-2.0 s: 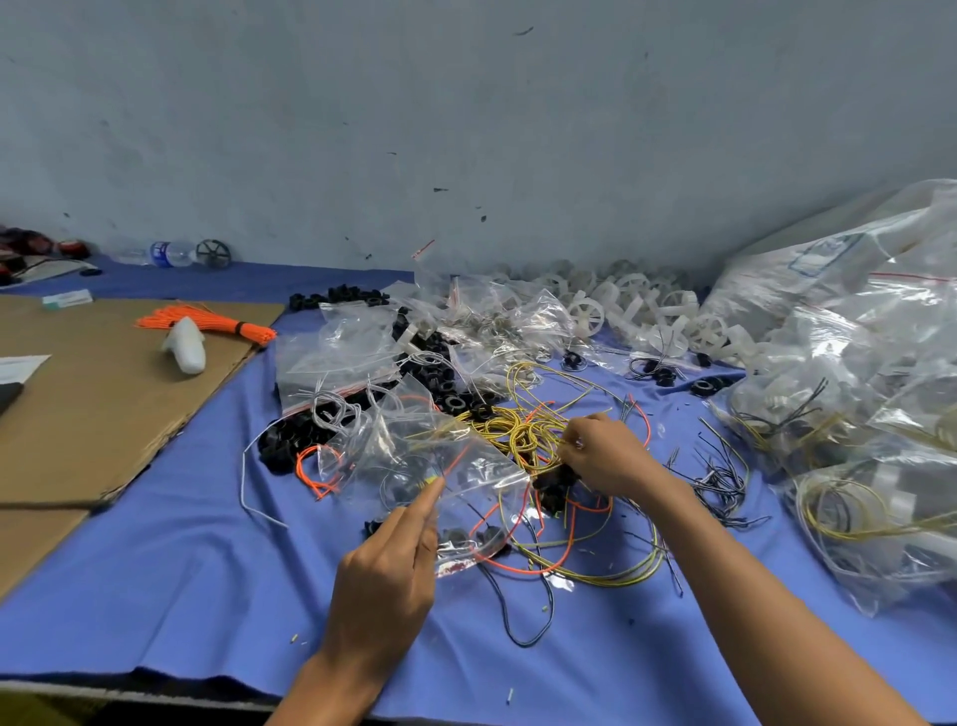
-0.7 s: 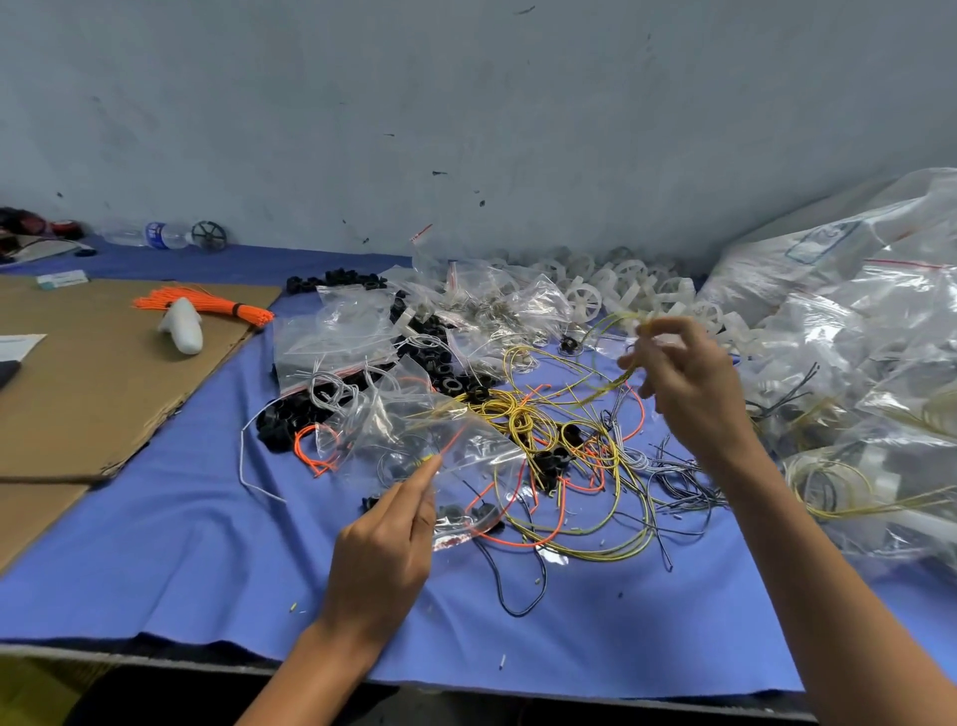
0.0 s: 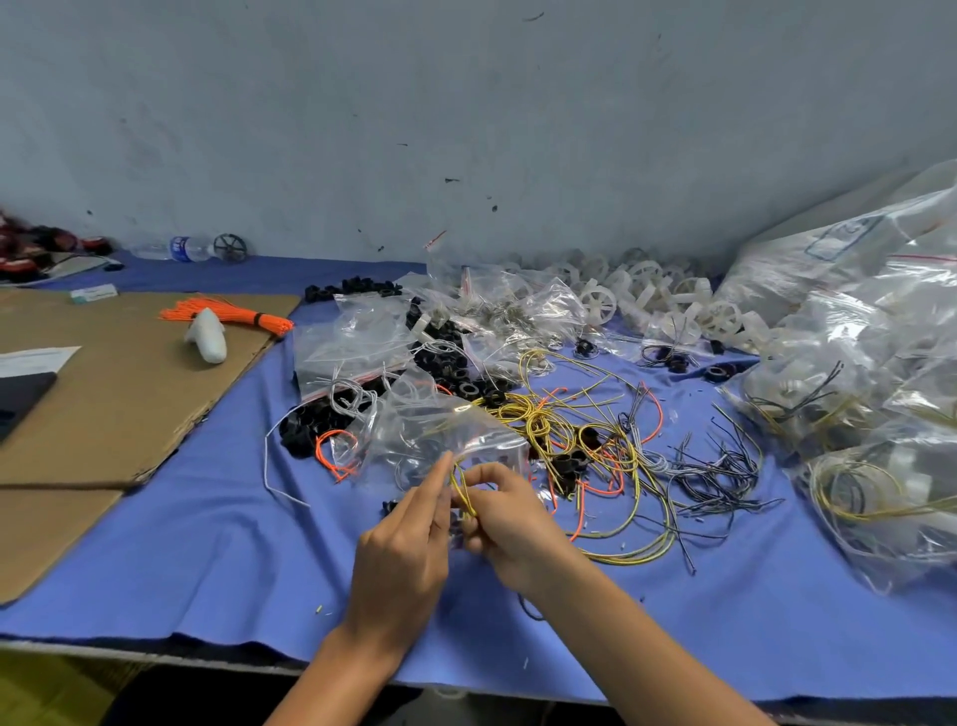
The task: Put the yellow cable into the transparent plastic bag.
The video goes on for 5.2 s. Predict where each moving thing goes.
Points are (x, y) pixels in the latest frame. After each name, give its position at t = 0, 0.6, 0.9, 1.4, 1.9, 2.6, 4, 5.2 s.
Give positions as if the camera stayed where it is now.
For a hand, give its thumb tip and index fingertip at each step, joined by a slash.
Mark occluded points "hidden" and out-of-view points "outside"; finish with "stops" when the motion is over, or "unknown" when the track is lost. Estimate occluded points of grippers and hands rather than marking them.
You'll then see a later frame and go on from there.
clear zip bag with red seal: (441, 449) (437, 439) (450, 446) (432, 467) (419, 463) (444, 459) hidden hidden
coiled yellow cable: (464, 491) (423, 452) (439, 449) (431, 453) (426, 448) (448, 441) hidden hidden
coiled white cable: (351, 400) (351, 400) (351, 400) (351, 400) (360, 400) (553, 557) hidden hidden
white plastic wheel parts: hidden hidden hidden hidden hidden hidden (717, 311) (586, 467)
left hand: (448, 491)/(448, 453) (444, 500)/(448, 450) (457, 500)/(462, 461) (456, 495)/(468, 470) (456, 496)/(468, 469) (452, 496)/(464, 462) unknown
right hand: (456, 498)/(456, 487) (451, 481)/(439, 470) (486, 523)/(456, 511) (385, 369)/(358, 372) (372, 363)/(351, 359) (597, 561)/(566, 552) unknown

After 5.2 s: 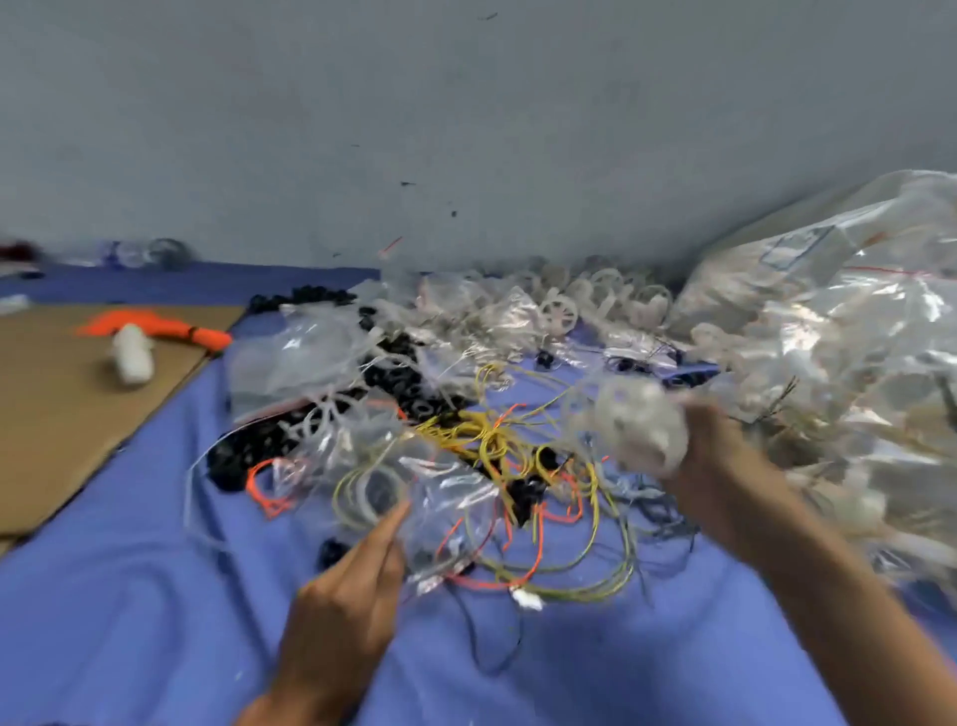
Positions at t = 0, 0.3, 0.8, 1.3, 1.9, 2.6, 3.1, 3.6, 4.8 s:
clear zip bag with red seal: hidden (388, 496) (380, 497) (352, 481) (359, 488) (374, 495) (374, 485) (375, 475) (357, 483)
coiled yellow cable: hidden (349, 510) (346, 513) (305, 485) (304, 476) (313, 464) (311, 456) (309, 448) hidden
white plastic wheel parts: (539, 496) (467, 587) (452, 553) (358, 486) (332, 494) (350, 483) (348, 476) (346, 470) (337, 491)
small clear packet of metal parts: hidden hidden hidden hidden hidden (448, 370) (438, 366) (469, 348) (439, 500)

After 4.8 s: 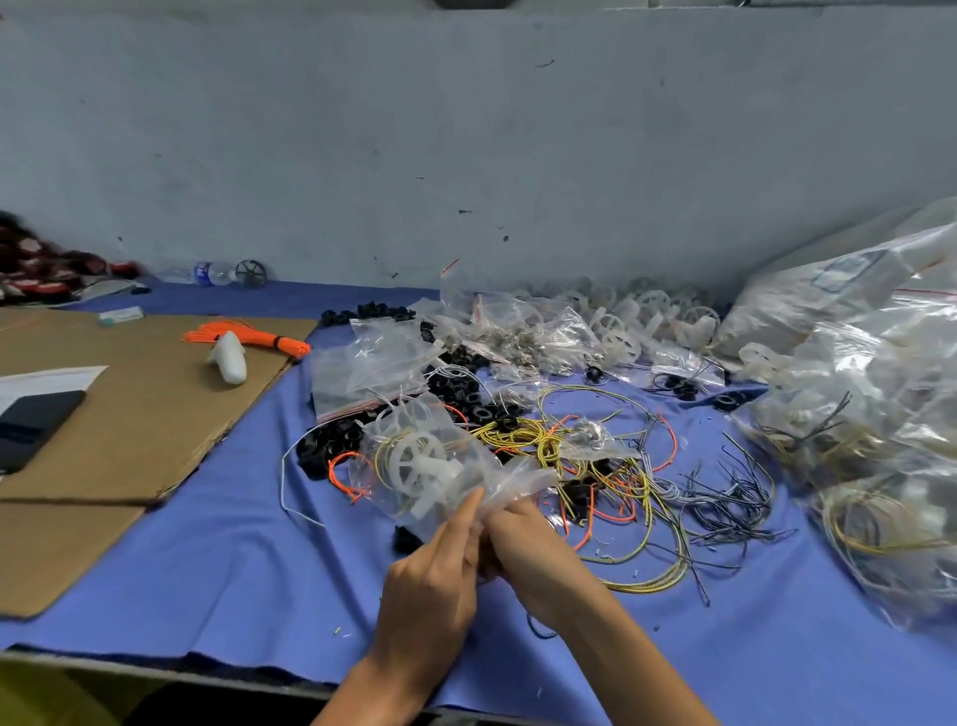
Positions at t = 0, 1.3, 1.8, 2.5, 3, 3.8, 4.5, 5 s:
clear zip bag with red seal: (441, 467) (465, 379) (445, 429) (535, 509) (575, 551) (592, 578) (586, 594) (574, 580)
coiled yellow cable: hidden (410, 464) (359, 531) (456, 611) (550, 668) (555, 693) (567, 708) (562, 703)
white plastic wheel parts: (425, 473) (458, 436) (426, 493) (510, 581) (581, 614) (581, 627) (589, 636) (584, 628)
left hand: (472, 533)/(478, 483) (423, 273)/(410, 277) (446, 274)/(449, 284) (487, 347)/(498, 345) (478, 416)/(489, 407) (639, 461)/(613, 418) (677, 488)/(658, 476) (587, 477)/(583, 477)
right hand: (477, 526)/(463, 528) (574, 583)/(565, 569) (572, 581)/(560, 576) (665, 547)/(647, 542) (719, 475)/(687, 469) (674, 469)/(669, 474) (672, 486)/(670, 494) (685, 490)/(682, 499)

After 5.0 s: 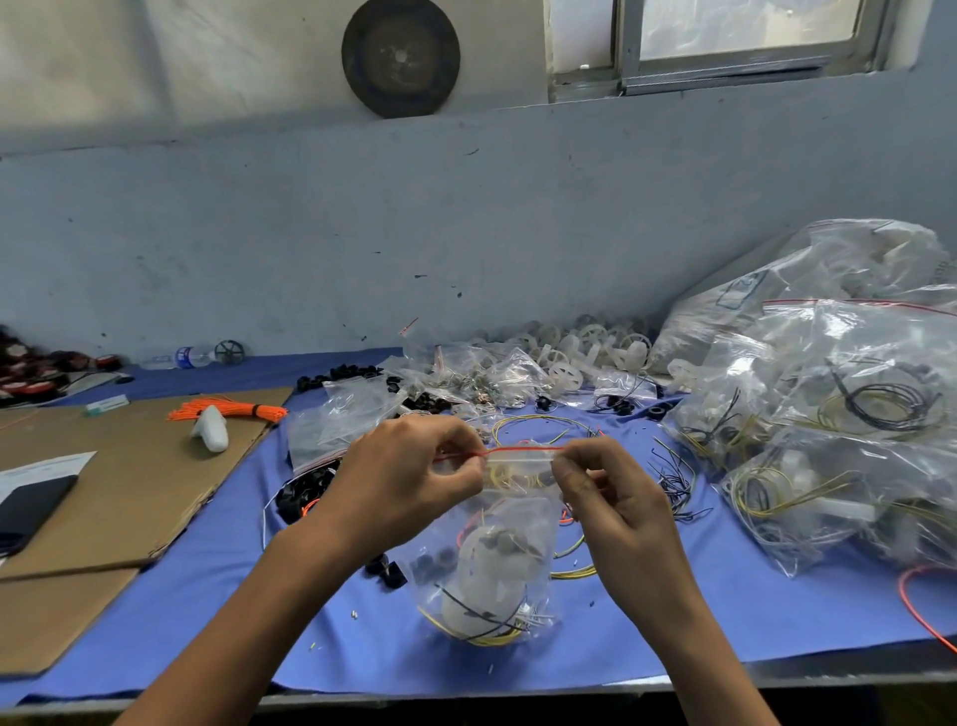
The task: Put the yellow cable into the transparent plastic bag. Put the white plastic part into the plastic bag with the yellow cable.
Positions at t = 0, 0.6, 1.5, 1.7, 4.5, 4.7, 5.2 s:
clear zip bag with red seal: (481, 542) (481, 541) (504, 530) (507, 536) (645, 359) stops
coiled yellow cable: (476, 632) (473, 631) (492, 620) (496, 626) hidden hidden hidden
white plastic wheel parts: (490, 576) (489, 578) (512, 567) (517, 572) hidden hidden hidden
left hand: (484, 464)/(484, 465) (406, 465)/(403, 470) (429, 543)/(425, 462) (443, 465)/(445, 454) unknown
right hand: (558, 465)/(555, 471) (557, 466)/(554, 471) (600, 453)/(594, 459) (582, 465)/(577, 469) unknown

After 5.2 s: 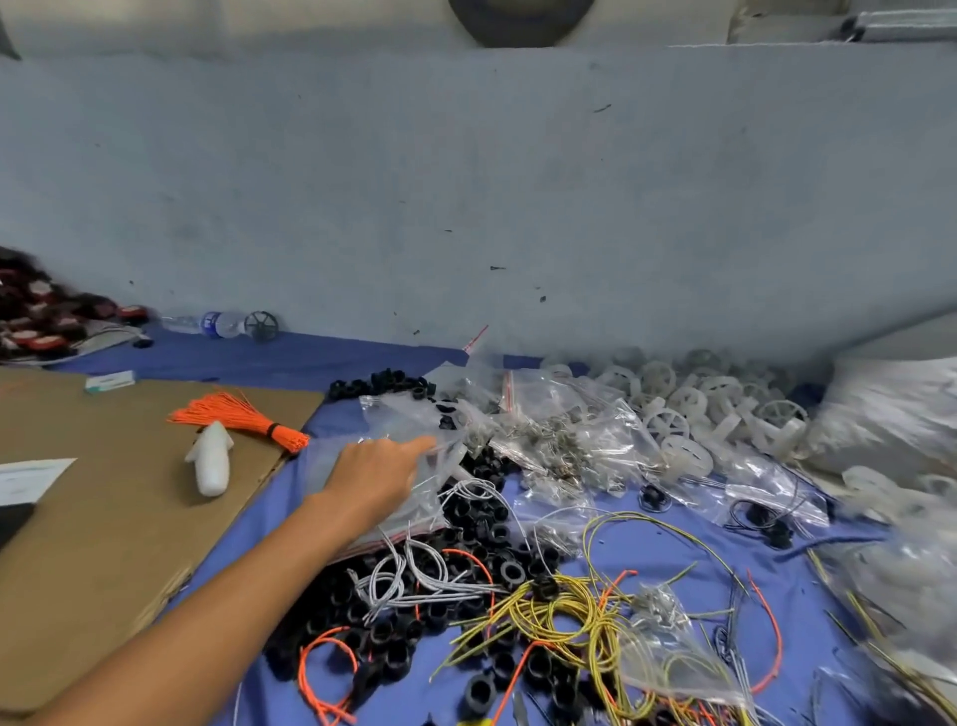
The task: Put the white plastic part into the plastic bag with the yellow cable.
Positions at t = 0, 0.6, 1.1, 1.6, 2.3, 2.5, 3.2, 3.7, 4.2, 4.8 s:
small clear packet of metal parts: (670, 644) (670, 644) (670, 644) (660, 632) (748, 563) (676, 510) (559, 624) (531, 640) hidden hidden
clear zip bag with red seal: (383, 491) (368, 515) (466, 647) outside (501, 629) (519, 628) (499, 670) (455, 682) (494, 604) (436, 605)

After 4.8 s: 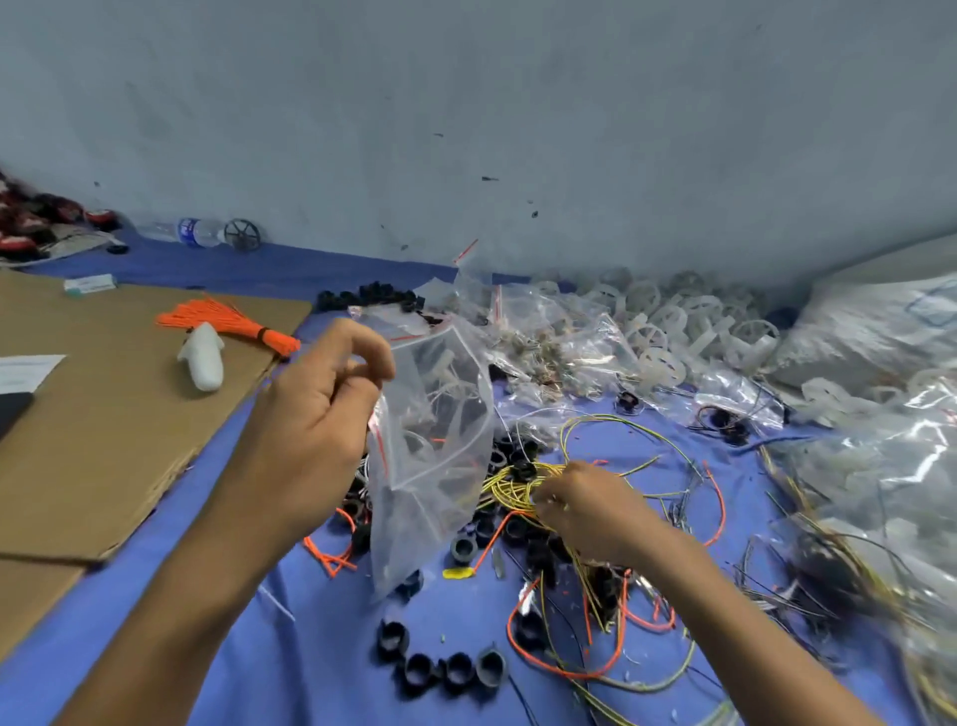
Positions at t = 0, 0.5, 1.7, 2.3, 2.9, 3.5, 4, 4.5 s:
clear zip bag with red seal: (429, 449) (433, 450) (455, 476) (446, 473) (471, 470) (481, 531) (472, 486) (424, 470)
coiled yellow cable: (526, 486) (579, 380) (522, 436) (529, 436) (595, 415) (493, 440) (498, 494) (415, 469)
left hand: (369, 380)/(394, 370) (412, 416)/(428, 369) (452, 382)/(466, 410) (423, 382)/(444, 403) (470, 441)/(484, 366) (470, 478)/(497, 371) (441, 458)/(475, 404) (514, 532)/(539, 522)
right hand: (541, 497)/(543, 510) (629, 372)/(615, 389) (622, 506)/(615, 575) (661, 503)/(647, 527) (786, 390)/(743, 399) (482, 457)/(512, 422) (533, 472)/(537, 475) (484, 510)/(440, 510)

